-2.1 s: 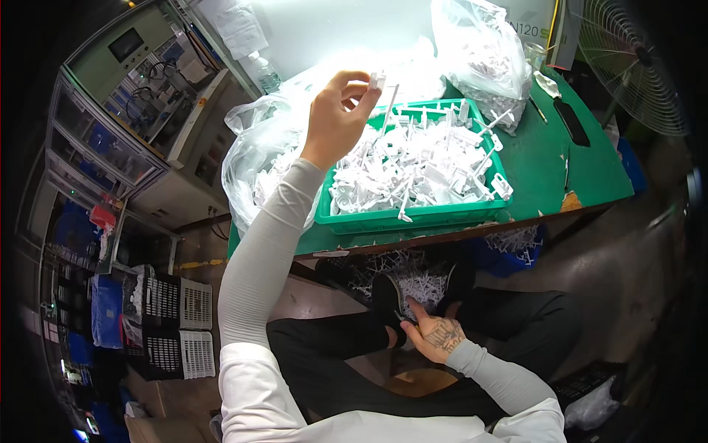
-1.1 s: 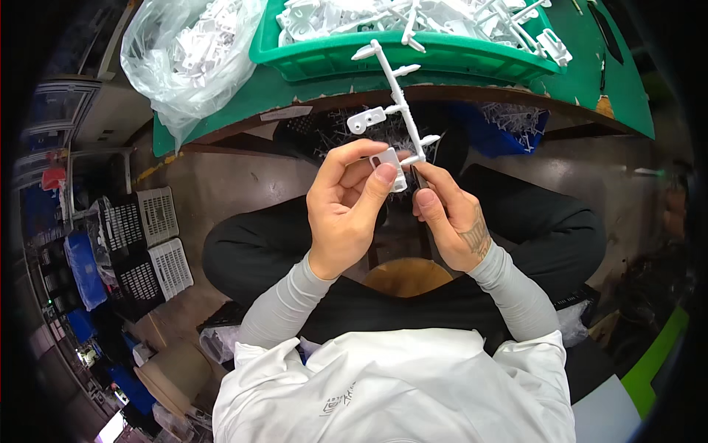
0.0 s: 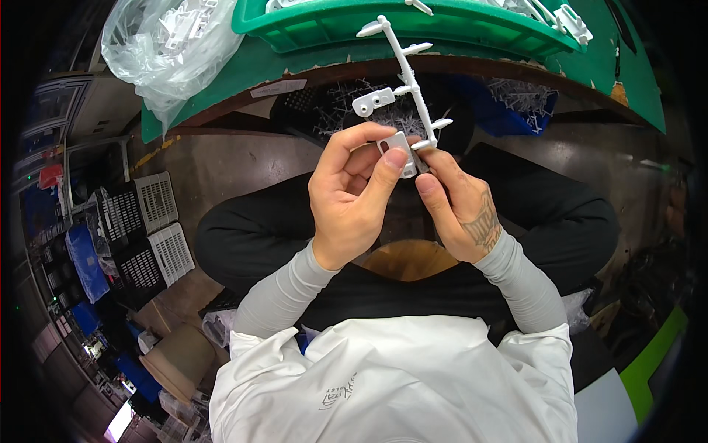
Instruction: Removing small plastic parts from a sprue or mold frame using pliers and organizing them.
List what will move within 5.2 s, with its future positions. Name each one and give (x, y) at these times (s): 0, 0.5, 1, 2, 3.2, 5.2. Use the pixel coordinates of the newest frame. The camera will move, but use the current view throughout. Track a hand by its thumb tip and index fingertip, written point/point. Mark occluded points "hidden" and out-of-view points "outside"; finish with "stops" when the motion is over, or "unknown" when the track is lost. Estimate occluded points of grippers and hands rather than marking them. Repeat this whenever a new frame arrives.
yellow-handled cutting pliers: (421, 164) (416, 168) (420, 209) (417, 168) hidden (457, 140)
white plastic sprue: (412, 84) (407, 101) (401, 115) (414, 128) (424, 156) hidden
white plastic bracket: (399, 154) (387, 171) (355, 165) (384, 192) hidden hidden
left hand: (399, 156)/(391, 128) (357, 118)/(364, 122) (342, 122)/(334, 112) (371, 140)/(362, 122) (110, 31)/(106, 27) (393, 147)/(383, 124)
right hand: (422, 176)/(415, 146) (419, 180)/(412, 150) (413, 225)/(415, 157) (422, 184)/(422, 139) (429, 180)/(438, 140) (469, 135)/(440, 118)

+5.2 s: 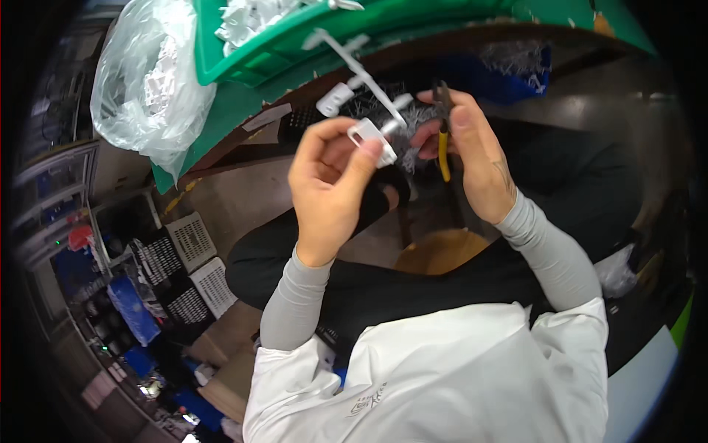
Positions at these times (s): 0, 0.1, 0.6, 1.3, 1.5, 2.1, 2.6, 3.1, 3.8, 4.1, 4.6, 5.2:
yellow-handled cutting pliers: (444, 122) (396, 139) (396, 152) (386, 165) (408, 144) (399, 150) (405, 145) (399, 158) (393, 170) (390, 176) (448, 141) (422, 147)
white plastic sprue: (363, 75) (344, 69) (377, 84) (358, 113) (375, 110) (396, 122) (403, 120) hidden hidden hidden hidden hidden
white plastic sprue: hidden hidden hidden hidden hidden hidden hidden hidden hidden outside (427, 136) (365, 62)
white plastic bracket: (373, 143) (360, 134) (374, 145) (367, 171) (371, 182) (383, 192) (392, 194) (138, 141) hidden hidden hidden hidden
white plastic bracket: hidden hidden hidden hidden hidden hidden hidden hidden hidden hidden (398, 210) (363, 144)
left hand: (378, 147)/(364, 127) (351, 128)/(342, 114) (368, 140)/(358, 126) (328, 124)/(340, 121) (342, 126)/(358, 128) (364, 135)/(381, 146) (371, 138)/(394, 152) (97, 123)/(107, 110) outside outside (411, 159)/(396, 101) (352, 143)/(345, 120)
right hand: (451, 113)/(422, 104) (423, 138)/(404, 125) (409, 160)/(403, 144) (396, 179)/(394, 161) (408, 152)/(402, 122) (409, 162)/(400, 145) (415, 158)/(409, 144) (424, 155)/(428, 121) (404, 181)/(405, 139) (400, 186)/(400, 139) (412, 167)/(401, 116) (423, 160)/(407, 138)

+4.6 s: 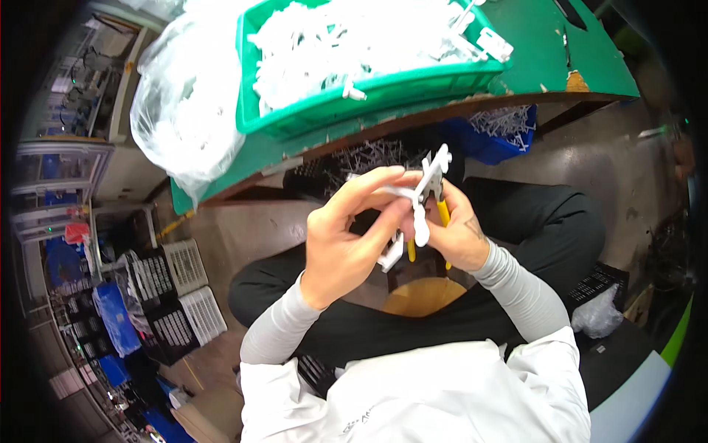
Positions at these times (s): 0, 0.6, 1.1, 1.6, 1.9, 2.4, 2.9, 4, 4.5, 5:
yellow-handled cutting pliers: (436, 199) (415, 204) (405, 213) (402, 217) (397, 222) (398, 222) (413, 199) (412, 199) hidden hidden
white plastic sprue: (421, 194) (375, 126) (399, 136) (387, 146) (386, 153) (389, 154) (402, 160) (425, 166) (410, 205) hidden
white plastic bracket: (392, 253) (368, 198) (381, 205) (379, 213) (375, 218) (378, 217) (379, 227) (383, 241) hidden hidden
left hand: (405, 213)/(397, 168) (360, 197)/(356, 177) (378, 202)/(375, 183) (358, 194)/(364, 187) (351, 185)/(356, 183) (356, 187)/(358, 185) (365, 185)/(371, 189) (381, 199)/(384, 203) (148, 79)/(146, 73) (350, 44)/(349, 37)
right hand: (405, 220)/(400, 178) (415, 215)/(404, 196) (408, 220)/(399, 199) (404, 225)/(396, 205) (398, 233)/(393, 214) (398, 233)/(392, 215) (415, 209)/(415, 176) (412, 213)/(411, 203) (422, 234)/(432, 225) (416, 240)/(424, 229)

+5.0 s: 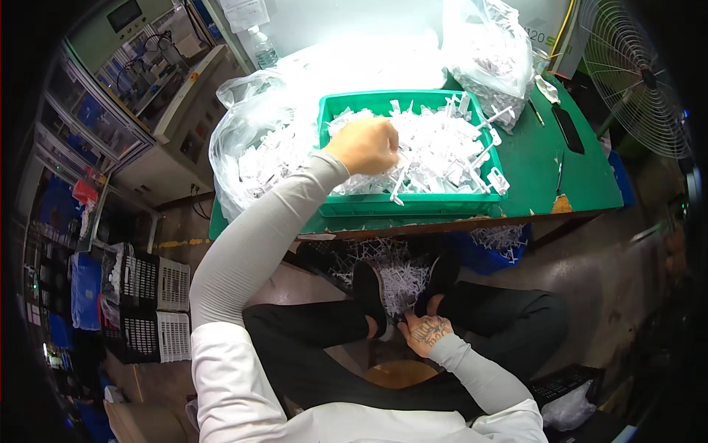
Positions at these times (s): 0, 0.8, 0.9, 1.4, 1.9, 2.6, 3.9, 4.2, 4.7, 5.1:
yellow-handled cutting pliers: hidden hidden hidden (395, 319) (391, 320) (409, 292) (403, 303) (407, 293) (411, 293) hidden
white plastic sprue: hidden (359, 90) (357, 70) (346, 108) (375, 83) (401, 232) (395, 254) (415, 268) (419, 272) (406, 283)
white plastic bracket: hidden hidden hidden hidden hidden (386, 279) (381, 297) (387, 314) (391, 315) (297, 236)
left hand: (393, 157)/(392, 150) (351, 77)/(351, 74) (352, 76)/(354, 70) (337, 104)/(339, 89) (347, 68)/(352, 103) (384, 282)/(380, 265) (375, 267)/(376, 266) (388, 280)/(391, 285) (395, 283)/(397, 289) (270, 197)/(280, 196)
right hand: (401, 325)/(409, 318) (393, 326)/(400, 316) (393, 327)/(401, 317) (392, 328)/(398, 317) (391, 329)/(397, 316) (408, 301)/(402, 284) (401, 309)/(399, 291) (410, 301)/(412, 273) (410, 299)/(413, 285) (409, 308)/(419, 290)

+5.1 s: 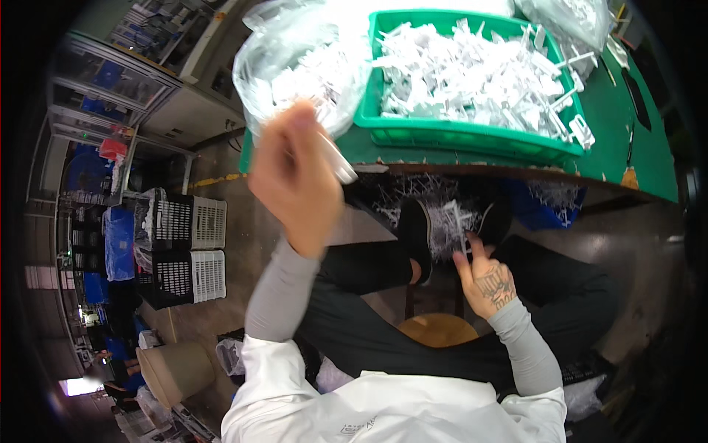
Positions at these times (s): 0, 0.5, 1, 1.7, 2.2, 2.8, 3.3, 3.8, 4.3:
yellow-handled cutting pliers: hidden hidden hidden (438, 260) (445, 251) (458, 247) stops
white plastic sprue: hidden hidden (422, 22) (397, 40) (387, 96) (457, 187) (461, 190) (457, 193) (456, 209)
white plastic bracket: hidden hidden hidden hidden (381, 115) (443, 236) (446, 239) (444, 242) (433, 263)
left hand: (303, 111)/(317, 111) outside (413, 13)/(408, 10) (395, 38)/(388, 28) (385, 117)/(360, 85) (442, 231)/(442, 217) (448, 235)/(447, 220) (436, 222)/(436, 215) (436, 215)/(437, 215)
right hand: (460, 256)/(471, 236) (446, 261)/(458, 232) (441, 269)/(449, 241) (439, 268)/(449, 238) (446, 262)/(453, 234) (458, 256)/(455, 237) (458, 254)/(456, 236) (455, 255)/(453, 240) (458, 250)/(466, 220)

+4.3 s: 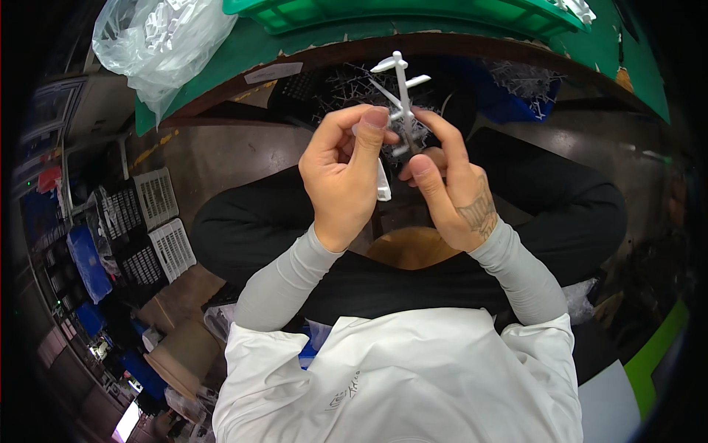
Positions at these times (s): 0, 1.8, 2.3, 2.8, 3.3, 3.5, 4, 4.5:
yellow-handled cutting pliers: (414, 150) hidden (395, 159) (399, 157) (402, 154) (398, 162) (392, 141) (456, 122)
white plastic sprue: hidden hidden hidden hidden outside hidden hidden (421, 82)
right hand: (416, 158)/(421, 115) (401, 166)/(414, 121) (397, 172)/(410, 125) unknown

